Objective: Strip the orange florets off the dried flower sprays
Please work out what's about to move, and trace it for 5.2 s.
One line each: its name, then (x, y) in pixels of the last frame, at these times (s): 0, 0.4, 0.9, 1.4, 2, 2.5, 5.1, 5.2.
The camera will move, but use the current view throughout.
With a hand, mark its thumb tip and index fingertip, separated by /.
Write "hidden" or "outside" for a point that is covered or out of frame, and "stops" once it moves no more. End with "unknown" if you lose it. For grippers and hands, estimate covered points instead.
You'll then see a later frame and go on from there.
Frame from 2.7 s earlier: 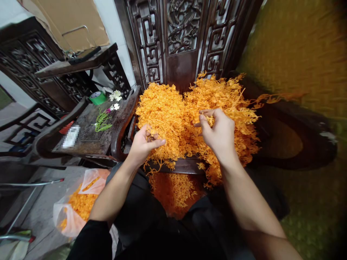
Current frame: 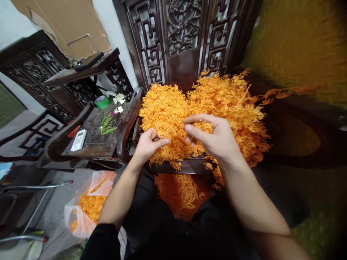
orange dried flower spray: hidden (168, 150) (171, 150) (174, 149) (174, 158) (173, 169) hidden hidden
right hand: (184, 129)/(183, 126) (170, 136)/(169, 128) (179, 130)/(178, 129) (204, 121)/(205, 115) (177, 149)/(183, 148) (194, 122)/(192, 122) outside (318, 96)/(323, 73)

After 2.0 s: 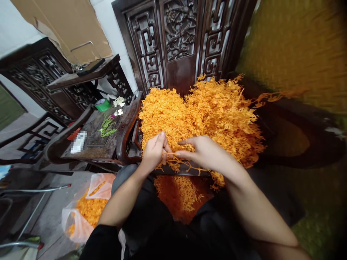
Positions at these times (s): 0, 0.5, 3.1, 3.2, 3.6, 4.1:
orange dried flower spray: (172, 159) (172, 169) hidden hidden hidden hidden
orange dried flower spray: hidden hidden outside (336, 72) (182, 144) (167, 145)
left hand: (165, 132)/(165, 146) (165, 135)/(161, 152) (242, 108)/(240, 108) (227, 88)/(246, 99) (182, 126)/(181, 121) (161, 135)/(165, 128)
right hand: (175, 151)/(182, 149) (191, 124)/(190, 125) outside (296, 100)/(298, 81) (199, 183)/(182, 155) (182, 132)/(180, 116)

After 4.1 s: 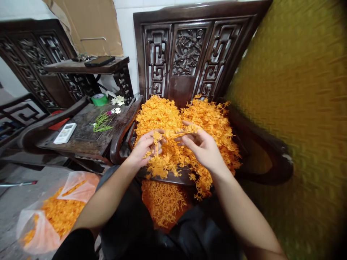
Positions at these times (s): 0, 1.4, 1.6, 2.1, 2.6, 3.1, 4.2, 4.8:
orange dried flower spray: (164, 148) (165, 160) (166, 165) (155, 160) (160, 164) (160, 163) (160, 158) (157, 160)
left hand: (161, 138)/(164, 133) (173, 148)/(164, 156) (176, 152)/(165, 160) (151, 132)/(148, 141) (160, 140)/(156, 150) (165, 146)/(159, 156) (154, 139)/(148, 148) (152, 141)/(146, 150)
right hand: (182, 138)/(180, 124) (184, 141)/(182, 125) (172, 143)/(172, 146) (197, 131)/(207, 135) (172, 132)/(172, 135) (200, 126)/(190, 123) (172, 132)/(175, 140) (187, 130)/(194, 132)

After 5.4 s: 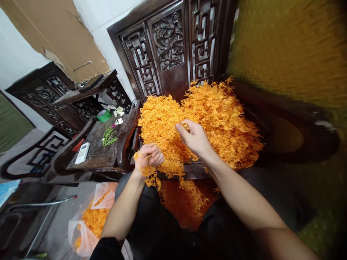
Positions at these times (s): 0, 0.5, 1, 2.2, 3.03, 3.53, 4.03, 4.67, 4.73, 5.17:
orange dried flower spray: (162, 164) (163, 166) (165, 168) (161, 160) (163, 162) (167, 163) (168, 163) (174, 160) (174, 161) (179, 171)
left hand: (158, 146)/(153, 156) (157, 149)/(151, 159) (158, 151)/(152, 160) (153, 136)/(155, 143) (157, 138)/(158, 136) (167, 142)/(163, 143) (162, 140)/(160, 141) (162, 142)/(160, 147) (159, 141)/(158, 146) (161, 143)/(163, 147)
right hand: (174, 123)/(177, 130) (189, 117)/(185, 118) (181, 128)/(178, 133) (158, 148)/(157, 140) (166, 152)/(181, 160) (171, 140)/(172, 146) (168, 140)/(166, 134) (185, 130)/(184, 130) (188, 127)/(189, 128) (168, 139)/(165, 138)

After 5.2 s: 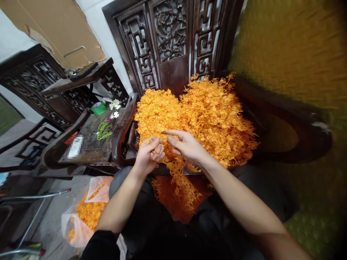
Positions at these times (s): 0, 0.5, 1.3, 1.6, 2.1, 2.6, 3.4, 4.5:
orange dried flower spray: (176, 168) (178, 175) (178, 177) (180, 182) (179, 182) (180, 179) (176, 181) (190, 133)
left hand: (158, 139)/(160, 143) (158, 146)/(159, 151) (158, 144)/(161, 149) (162, 149)/(162, 155) (160, 149)/(162, 154) (158, 142)/(161, 146) (158, 142)/(160, 146) (147, 143)/(152, 136)

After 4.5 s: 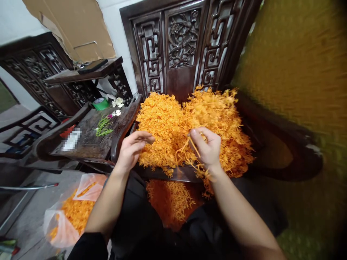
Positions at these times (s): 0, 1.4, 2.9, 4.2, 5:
orange dried flower spray: (194, 141) (149, 150) (157, 156) (168, 157) (148, 156)
handful of orange florets: hidden (265, 123) (242, 135) hidden hidden
left hand: (150, 145)/(155, 139) (154, 147)/(147, 148) (158, 145)/(151, 148) (170, 157)/(159, 160) (150, 145)/(145, 145)
right hand: (183, 135)/(182, 142) (253, 112)/(253, 120) (226, 126)/(228, 135) (176, 134)/(176, 137) unknown

